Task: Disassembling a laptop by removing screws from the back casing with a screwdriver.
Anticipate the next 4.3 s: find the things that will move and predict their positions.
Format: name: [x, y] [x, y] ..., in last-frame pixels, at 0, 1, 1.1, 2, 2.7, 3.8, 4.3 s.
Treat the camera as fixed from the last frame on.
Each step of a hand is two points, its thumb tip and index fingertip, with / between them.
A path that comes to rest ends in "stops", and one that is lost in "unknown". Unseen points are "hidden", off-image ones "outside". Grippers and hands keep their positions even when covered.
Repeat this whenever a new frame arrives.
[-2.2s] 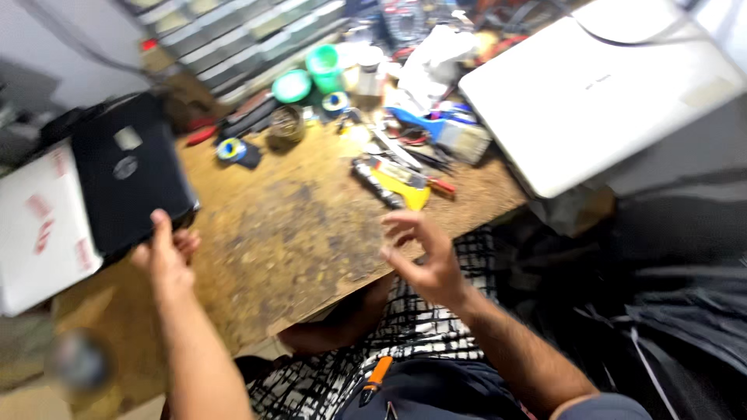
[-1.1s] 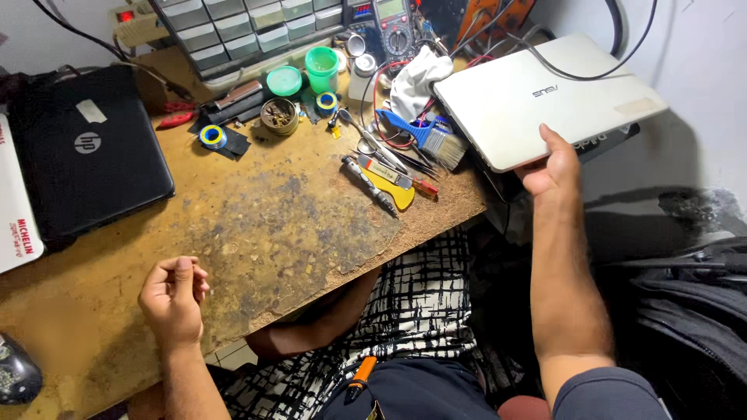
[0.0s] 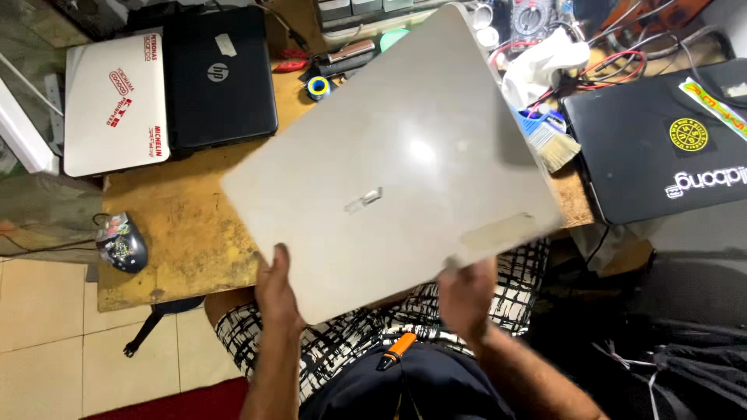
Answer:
white ASUS laptop: [391, 175] [325, 200] [322, 200] [325, 195] [336, 200] stops
silver and black screwdriver: [455, 164] [455, 164] [455, 164] hidden hidden [496, 193] [477, 206]
left hand: [280, 245]/[262, 256] [245, 234]/[237, 214] [237, 233]/[230, 213] [237, 243]/[236, 275] [251, 229]/[242, 269] [435, 219]/[445, 213] [447, 218]/[454, 217]
right hand: [462, 263]/[475, 235] [430, 212]/[431, 184] [431, 213]/[432, 184] [405, 129]/[408, 105] [413, 168]/[414, 127] [478, 202]/[493, 186] [467, 210]/[477, 185]

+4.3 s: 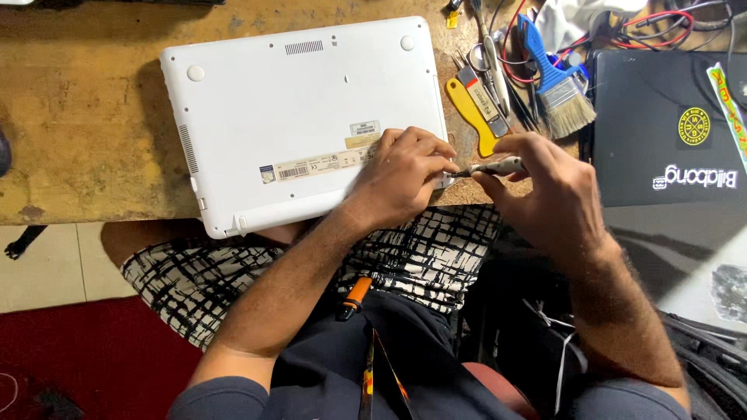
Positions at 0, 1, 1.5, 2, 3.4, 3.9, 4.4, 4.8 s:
silver and black screwdriver: [488, 169] [477, 172] [481, 171] [479, 174] [516, 163] [430, 175] [407, 177] [388, 175]
left hand: [443, 174]/[450, 174] [446, 176]/[456, 164] [441, 184]/[454, 164] [448, 183]/[453, 167] [451, 163]/[447, 164] [193, 111]/[178, 119] [110, 125]/[100, 113] [82, 117]/[77, 102]
right hand: [475, 172]/[498, 145] [512, 177]/[472, 167] [479, 188]/[492, 158] [491, 177]/[493, 175] [526, 167]/[523, 166] [434, 172]/[439, 172] [418, 171]/[422, 180] [396, 187]/[395, 167]

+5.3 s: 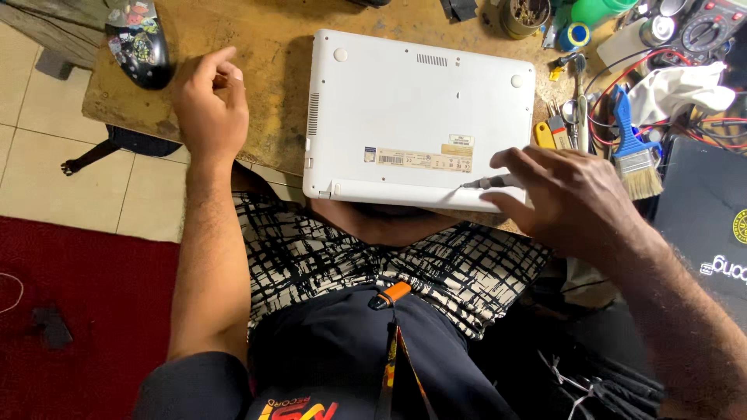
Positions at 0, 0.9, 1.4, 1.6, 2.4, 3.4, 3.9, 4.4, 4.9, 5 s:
silver and black screwdriver: [496, 182] [498, 182] [487, 184] [495, 181] [543, 160] [552, 158] [481, 172] [434, 172] stops
left hand: [231, 71]/[233, 51] [227, 83]/[222, 69] [459, 191]/[463, 177] [461, 190]/[456, 182] [450, 174]/[451, 181] [454, 162]/[455, 181] [329, 80]/[325, 79] [263, 65]/[260, 61] [275, 54]/[268, 66] [269, 55]/[261, 68]
right hand: [487, 201]/[499, 168] [491, 198]/[505, 170] [495, 182]/[498, 185] [512, 181]/[509, 184] [555, 150]/[558, 160] [566, 150]/[569, 152] [492, 166]/[499, 169] [447, 167]/[450, 169] [435, 169]/[438, 171] [431, 169]/[432, 170]

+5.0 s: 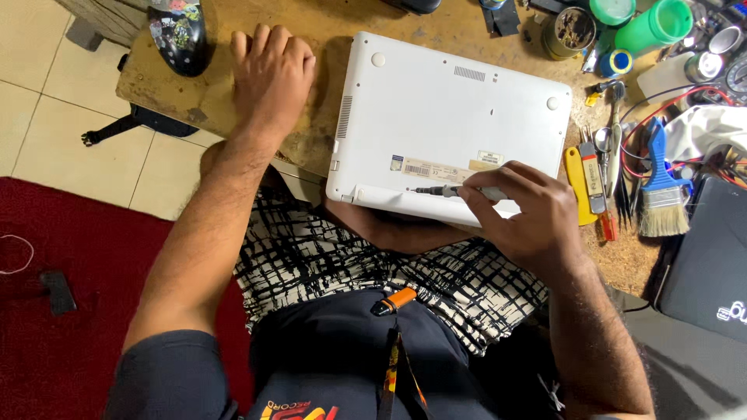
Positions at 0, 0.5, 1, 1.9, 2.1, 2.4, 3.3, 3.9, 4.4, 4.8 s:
silver and black screwdriver: [463, 191] [436, 188] [429, 188] [417, 188] [424, 189] [422, 188] [415, 187] [416, 189] [417, 187] [450, 151]
left hand: [309, 53]/[299, 65] [258, 60]/[252, 65] [258, 67]/[261, 72] [432, 195]/[436, 181] [446, 220]/[433, 170] [410, 217]/[418, 163] [407, 201]/[409, 188] [407, 199]/[405, 189] [409, 198]/[407, 188] [413, 191]/[412, 187]
right hand: [466, 188]/[466, 189] [445, 184]/[449, 190] [426, 204]/[437, 193] [453, 197]/[418, 176] [427, 209]/[432, 177] [447, 191]/[416, 185] [434, 191]/[421, 183] [438, 186]/[424, 183] [434, 187]/[428, 184] [455, 154]/[464, 146]

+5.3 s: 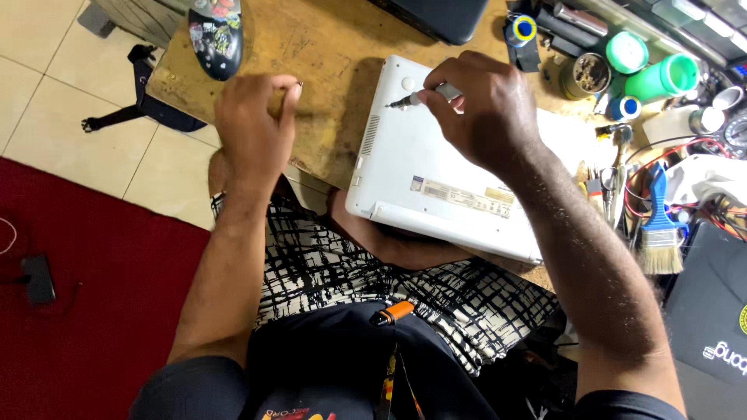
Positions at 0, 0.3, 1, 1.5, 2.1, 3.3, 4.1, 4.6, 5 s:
silver and black screwdriver: [425, 97] [407, 87] [407, 82] [407, 72] [407, 74] [407, 82] [444, 51] [428, 65] [424, 66]
left hand: [298, 83]/[292, 85] [292, 76]/[288, 74] [321, 79]/[332, 74] [409, 82]/[411, 64] [389, 115]/[382, 101] [387, 107]/[384, 100] [386, 101]/[384, 103] [385, 104]/[384, 105] [387, 100]/[388, 94]
right hand: [424, 94]/[432, 92] [408, 87]/[420, 70] [400, 90]/[411, 44] [406, 88]/[402, 55] [434, 76]/[395, 68] [398, 84]/[407, 66] [438, 35]/[443, 42] [427, 56]/[428, 60] [424, 76]/[415, 72]

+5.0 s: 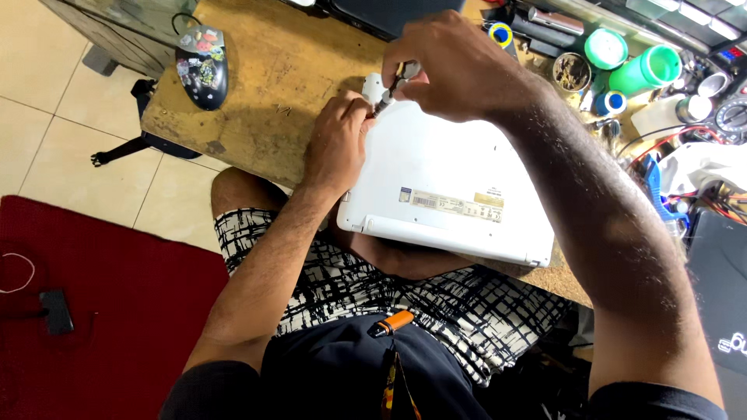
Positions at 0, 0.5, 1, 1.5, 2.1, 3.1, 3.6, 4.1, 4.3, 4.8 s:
silver and black screwdriver: [398, 84] [413, 78] [428, 54] [403, 55] [402, 54] [391, 45] [396, 51] [394, 49] [393, 46] [402, 46]
left hand: [370, 118]/[370, 111] [372, 114]/[367, 115] [339, 82]/[343, 86] [277, 97]/[271, 99] [274, 100]/[276, 91] [364, 87]/[374, 69] [369, 87]/[376, 80] stops
right hand: [399, 93]/[390, 90] [408, 81]/[413, 78] [419, 46]/[423, 49] [399, 54]/[402, 55] [394, 45]/[413, 45] [384, 57]/[392, 30] [391, 34]/[397, 33] [424, 43]/[384, 42] [383, 48]/[381, 36] [401, 52]/[403, 46]

